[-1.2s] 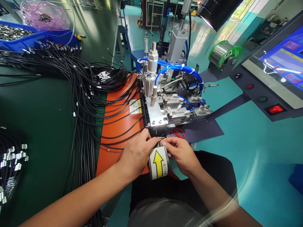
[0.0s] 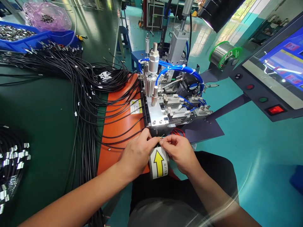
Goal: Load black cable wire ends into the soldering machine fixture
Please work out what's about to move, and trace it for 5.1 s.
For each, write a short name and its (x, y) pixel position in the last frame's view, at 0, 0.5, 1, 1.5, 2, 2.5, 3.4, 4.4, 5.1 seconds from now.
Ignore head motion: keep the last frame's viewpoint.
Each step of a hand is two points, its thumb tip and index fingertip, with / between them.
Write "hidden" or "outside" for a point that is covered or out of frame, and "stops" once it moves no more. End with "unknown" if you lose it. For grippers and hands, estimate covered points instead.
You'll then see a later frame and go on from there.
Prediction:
black cable with stripped wire ends: (160, 139) (160, 140) (160, 140) (161, 140) (161, 140) (161, 139) (161, 139) (156, 139) (138, 132)
left hand: (152, 144)/(158, 141) (153, 144)/(158, 141) (153, 144)/(159, 141) (152, 145)/(159, 140) (152, 145)/(159, 140) (152, 145)/(159, 141) (152, 144)/(158, 140) (146, 143)/(149, 146) (151, 169)/(155, 169)
right hand: (160, 142)/(162, 145) (162, 141)/(163, 146) (162, 141)/(164, 149) (160, 143)/(165, 148) (161, 143)/(162, 147) (164, 139)/(163, 142) (165, 136)/(163, 138) (164, 134)/(164, 141) outside/(122, 208)

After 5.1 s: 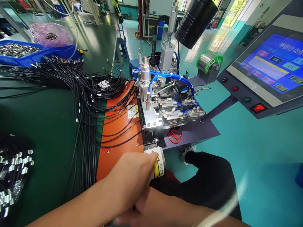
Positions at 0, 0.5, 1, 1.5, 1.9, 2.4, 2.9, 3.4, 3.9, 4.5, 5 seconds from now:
black cable with stripped wire ends: hidden hidden (96, 164) (151, 160) (164, 152) (165, 150) (162, 145) (162, 145) (162, 146) (161, 145) (159, 143)
black cable with stripped wire ends: hidden hidden (97, 168) (161, 167) (170, 158) (168, 157) (168, 156) (168, 156) (168, 156) stops
left hand: (148, 169)/(152, 169) (97, 141)/(94, 148) (97, 147)/(94, 158) (135, 157)/(142, 148) (154, 160)/(162, 151) (156, 156)/(159, 153) (158, 154)/(154, 156) (156, 153)/(153, 157) (157, 153)/(155, 154) (156, 150)/(156, 150) (155, 151)/(155, 152)
right hand: (125, 224)/(121, 207) (97, 223)/(98, 215) (96, 216)/(102, 197) (154, 158)/(151, 153) (177, 148)/(170, 150) (173, 155)/(170, 146) (169, 148)/(166, 144) (169, 147)/(166, 146) (169, 146)/(166, 144) (166, 146)/(164, 146) (162, 144)/(162, 144)

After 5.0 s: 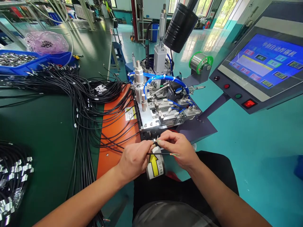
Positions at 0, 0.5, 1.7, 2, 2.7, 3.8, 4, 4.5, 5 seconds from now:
left hand: (152, 151)/(152, 151) (152, 150)/(152, 152) (151, 151)/(152, 153) (151, 151)/(152, 153) (153, 150)/(155, 147) (145, 148)/(152, 143) (143, 147)/(150, 144) (142, 147)/(149, 144) (143, 145)/(149, 143)
right hand: (158, 143)/(158, 144) (157, 142)/(155, 143) (156, 143)/(157, 144) (157, 142)/(157, 144) (161, 142)/(160, 145) (158, 136)/(159, 141) stops

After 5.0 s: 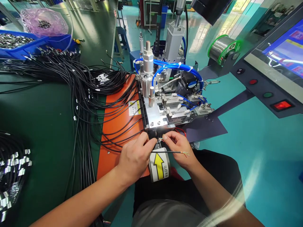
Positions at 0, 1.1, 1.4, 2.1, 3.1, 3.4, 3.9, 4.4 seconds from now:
right hand: (164, 136)/(164, 142) (167, 138)/(164, 142) (164, 143)/(163, 147) (167, 139)/(166, 144) (164, 135)/(164, 140) stops

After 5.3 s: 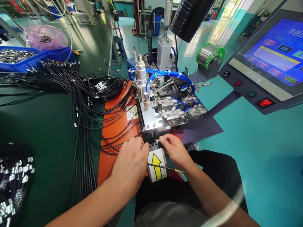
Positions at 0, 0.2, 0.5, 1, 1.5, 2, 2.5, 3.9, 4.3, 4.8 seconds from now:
black cable with stripped wire ends: (166, 168) (163, 179) (161, 164) (159, 145) (160, 146) (159, 147) (159, 146) (160, 146) stops
left hand: (140, 157)/(146, 150) (144, 162)/(150, 147) (146, 164)/(156, 147) (155, 150)/(157, 150) (156, 151)/(155, 154) stops
right hand: (162, 138)/(162, 143) (165, 164)/(161, 155) (164, 170)/(163, 167) (163, 150)/(165, 140) (164, 150)/(165, 145) (167, 143)/(166, 146) (170, 143)/(168, 145) (166, 147)/(165, 147) (166, 146)/(164, 147) (167, 148)/(164, 150)

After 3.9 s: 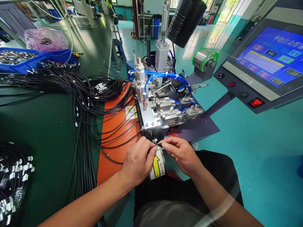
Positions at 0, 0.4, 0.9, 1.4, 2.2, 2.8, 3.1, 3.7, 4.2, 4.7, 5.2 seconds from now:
left hand: (155, 149)/(154, 152) (155, 149)/(154, 152) (154, 149)/(155, 152) (155, 150)/(158, 153) (156, 151)/(158, 153) (156, 150)/(157, 152) (155, 148)/(155, 151) (155, 148)/(155, 150) (154, 148)/(154, 150) (152, 145)/(154, 147) (147, 146)/(153, 143)
right hand: (164, 144)/(163, 145) (164, 144)/(162, 145) (165, 145)/(162, 148) (163, 144)/(164, 148) (167, 144)/(168, 149) (165, 137)/(164, 141) (167, 137)/(163, 142) (165, 139)/(163, 143) (163, 139)/(162, 144) (162, 137)/(162, 143) (161, 136)/(160, 142)

